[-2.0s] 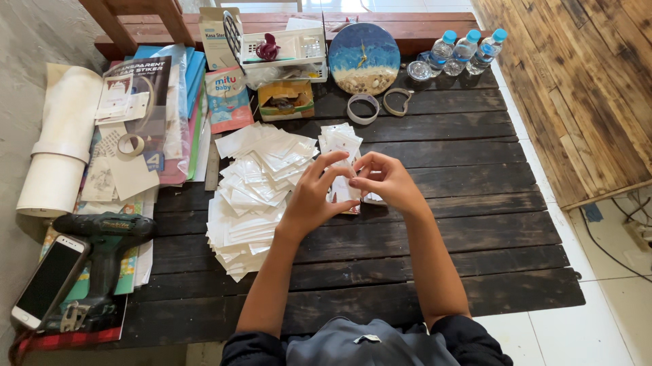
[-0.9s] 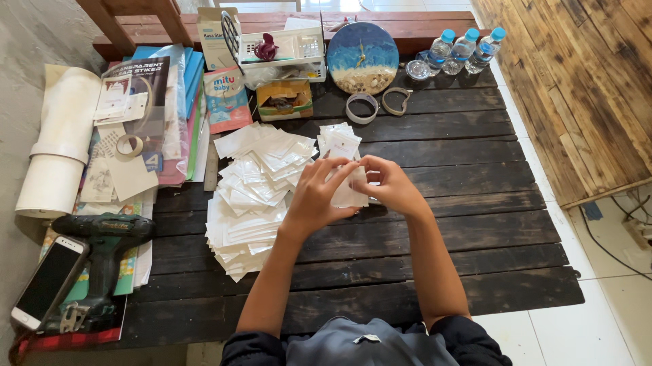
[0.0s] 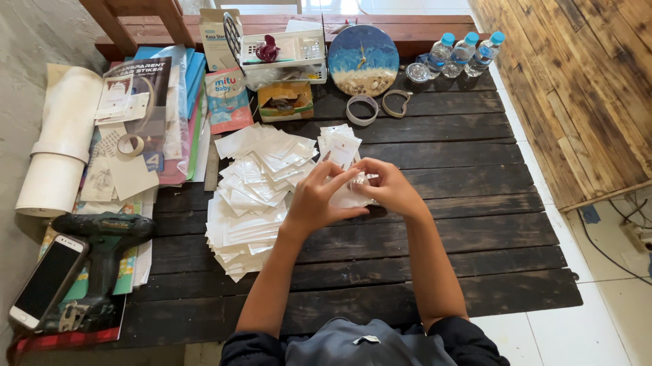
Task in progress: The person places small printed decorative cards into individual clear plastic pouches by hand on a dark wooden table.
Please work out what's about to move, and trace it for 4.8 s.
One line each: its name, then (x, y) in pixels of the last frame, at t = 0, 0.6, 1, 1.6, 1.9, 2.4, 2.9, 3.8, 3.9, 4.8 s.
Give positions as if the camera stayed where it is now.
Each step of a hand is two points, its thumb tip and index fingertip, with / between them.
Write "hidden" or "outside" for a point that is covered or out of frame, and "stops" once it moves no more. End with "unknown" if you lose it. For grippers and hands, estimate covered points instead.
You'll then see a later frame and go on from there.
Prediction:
clear plastic pouch: (346, 193) (341, 182) (331, 179) (332, 180) (332, 181) (333, 182) (329, 183) (333, 190) stops
printed card with red trees: hidden (382, 183) (381, 182) (389, 178) (389, 174) (370, 177) (371, 181) (373, 180) (373, 180) (367, 183)
left hand: (364, 207)/(356, 171) (356, 200)/(349, 166) (343, 194)/(333, 160) (344, 195)/(332, 161) (345, 196)/(333, 159) (344, 199)/(341, 159) (343, 201)/(339, 159) (347, 212)/(348, 166) (348, 212)/(349, 167) (354, 215)/(355, 168)
right hand: (356, 185)/(349, 172) (374, 171)/(374, 159) (379, 189)/(392, 173) (390, 185)/(403, 169) (392, 172)/(399, 163) (373, 168)/(369, 155) (367, 201)/(361, 173) (369, 194)/(370, 171) (369, 195)/(371, 172) (361, 199)/(361, 172)

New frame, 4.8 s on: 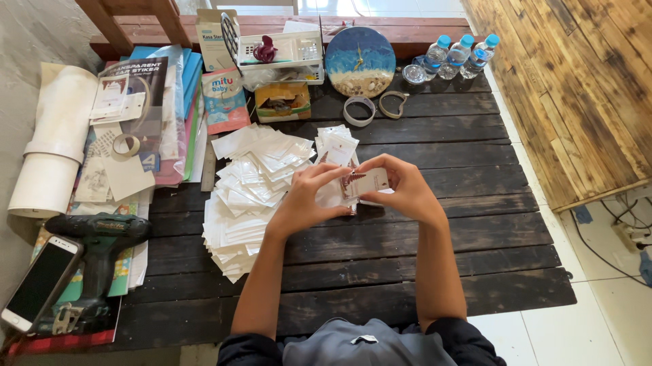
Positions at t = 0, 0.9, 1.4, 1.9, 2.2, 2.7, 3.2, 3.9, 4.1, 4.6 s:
clear plastic pouch: (331, 191) (342, 184) (348, 193) (337, 171) (341, 181) (343, 184) (345, 181) (347, 172) (355, 145) (335, 149)
printed card with red trees: (365, 182) (342, 185) (348, 193) (335, 175) (342, 191) (345, 193) (345, 189) (348, 179) (354, 152) (332, 155)
left hand: (351, 215)/(353, 168) (351, 209)/(349, 160) (360, 213)/(365, 171) (358, 185)/(325, 144) (341, 167)/(323, 150) (333, 160)/(328, 156) (322, 161)/(324, 158) (315, 159)/(316, 153) (278, 157)/(283, 148) (253, 160)/(259, 148)
right hand: (359, 199)/(359, 171) (356, 173)/(360, 131) (355, 190)/(349, 161) (343, 180)/(341, 167) (346, 163)/(346, 164) (341, 159)/(340, 161) (353, 154)/(346, 153) (355, 152)/(351, 153) (369, 127)/(366, 125) (344, 141)/(348, 126)

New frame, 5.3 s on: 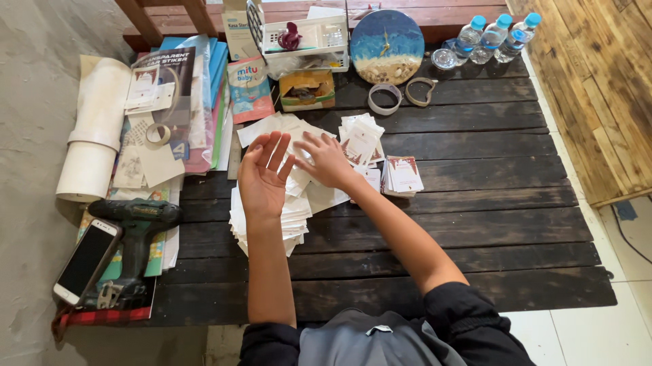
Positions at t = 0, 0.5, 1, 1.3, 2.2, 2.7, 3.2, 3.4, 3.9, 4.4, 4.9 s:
clear plastic pouch: (309, 159) (312, 167) (344, 172) (361, 181) (361, 175) (362, 173) (368, 177) (371, 176) (369, 175) (373, 178) (357, 167)
left hand: (261, 149)/(266, 138) (263, 148)/(270, 137) (337, 166)/(340, 142) (358, 169)/(364, 158) (372, 189)/(378, 158) (373, 189)/(366, 167) (378, 191)/(385, 163) (384, 195)/(388, 154) (381, 197)/(377, 149) (388, 199)/(382, 153) (371, 187)/(356, 148)
right hand: (293, 163)/(291, 143) (311, 187)/(310, 172) (361, 151)/(361, 157) (375, 158)/(378, 168) (372, 177)/(372, 160) (369, 174)/(370, 161) (372, 173)/(372, 162) (368, 171)/(368, 161) (368, 175)/(369, 164) (373, 177)/(373, 167) (406, 164)/(415, 151)

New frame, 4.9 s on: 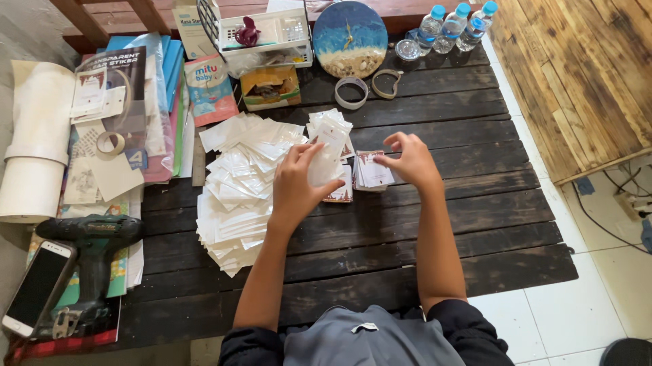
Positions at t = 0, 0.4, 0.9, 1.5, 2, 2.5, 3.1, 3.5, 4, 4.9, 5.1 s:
clear plastic pouch: (325, 165) (323, 164) (323, 164) (322, 166) (322, 167) (321, 167) (326, 170) (324, 194) (319, 181) (330, 170) (332, 170)
printed card with red trees: (375, 169) (375, 169) (385, 165) (394, 162) (391, 165) (385, 164) (383, 159) (368, 172) (361, 147) (367, 145) (365, 150)
left hand: (340, 183)/(323, 145) (340, 185)/(320, 143) (341, 186)/(319, 144) (341, 186)/(318, 144) (341, 188)/(318, 145) (340, 189)/(318, 145) (345, 193)/(326, 148) (349, 196)/(347, 165) (303, 155)/(331, 144) (354, 184)/(333, 144) (355, 184)/(337, 144)
right hand: (375, 157)/(383, 144) (373, 178)/(385, 152) (385, 169)/(395, 145) (391, 168)/(398, 146) (385, 169)/(393, 149) (380, 170)/(388, 148) (385, 153)/(385, 140) (362, 161)/(356, 145) (356, 174)/(360, 119) (361, 153)/(368, 135) (355, 158)/(362, 138)

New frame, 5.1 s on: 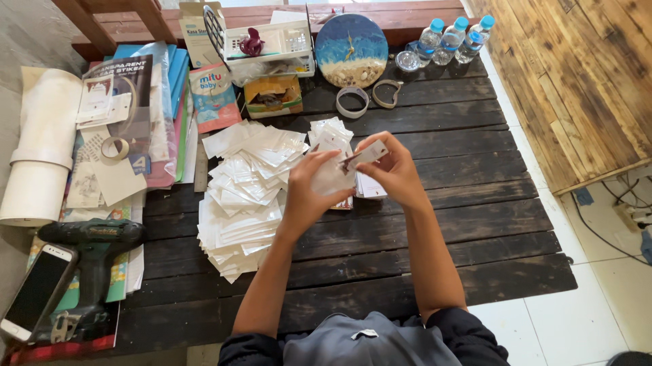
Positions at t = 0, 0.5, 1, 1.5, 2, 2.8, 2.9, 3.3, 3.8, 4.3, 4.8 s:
clear plastic pouch: (332, 177) (331, 177) (339, 169) (339, 178) (351, 189) (336, 173) (337, 175) (338, 180) (339, 177) (340, 177) (333, 180)
printed card with red trees: (365, 158) (358, 160) (341, 167) (338, 178) (349, 190) (336, 182) (338, 185) (341, 188) (341, 185) (343, 184) (334, 188)
left hand: (355, 191)/(337, 151) (355, 194)/(337, 150) (357, 192)/(334, 147) (349, 193)/(344, 154) (363, 203)/(364, 170) (356, 180)/(323, 141) (340, 164)/(324, 147) (333, 158)/(328, 159) (317, 155)/(320, 154) (313, 158)/(320, 153) (310, 158)/(315, 152)
right hand: (355, 165)/(362, 146) (352, 169)/(357, 147) (346, 171)/(341, 134) (352, 174)/(341, 151) (355, 189)/(343, 160) (347, 155)/(343, 153) (347, 153)/(343, 155) (332, 160)/(338, 160) (349, 145)/(340, 148) (352, 145)/(341, 147) (347, 150)/(342, 154)

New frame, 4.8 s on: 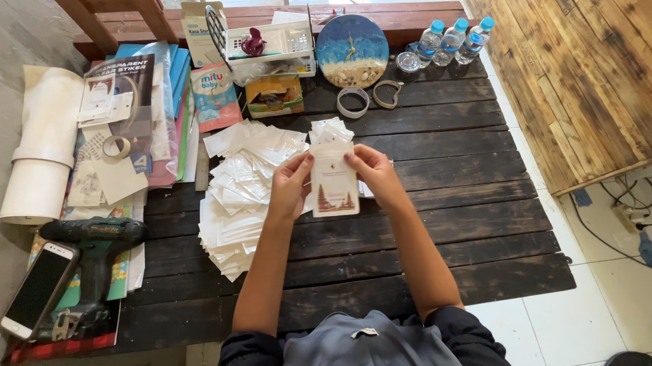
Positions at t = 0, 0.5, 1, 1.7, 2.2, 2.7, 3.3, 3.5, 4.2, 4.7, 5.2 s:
clear plastic pouch: (334, 180) (340, 133) (329, 144) stops
printed card with red trees: (335, 188) (338, 140) (328, 150) stops
stack of printed cards: (368, 187) (368, 187) (368, 187) (373, 171) (382, 172) (390, 171) (394, 173) (398, 174) (402, 170) (401, 188) (385, 222)
left hand: (311, 157)/(316, 152) (269, 155)/(271, 139) (342, 178)/(349, 165) (371, 210)/(369, 183) (381, 219)/(382, 186) (373, 218)/(373, 185) (378, 221)/(376, 186) (371, 217)/(368, 185) (367, 212)/(371, 195) (362, 211)/(366, 193) (359, 231)/(364, 205)
right hand: (348, 150)/(343, 154) (352, 126)/(361, 107) (367, 163)/(380, 145) (385, 185)/(395, 161) (399, 186)/(403, 170) (402, 185)/(407, 170) (404, 185)/(411, 169) (408, 185)/(414, 170) (412, 183)/(417, 168) (410, 195)/(414, 174) (375, 231)/(377, 209)

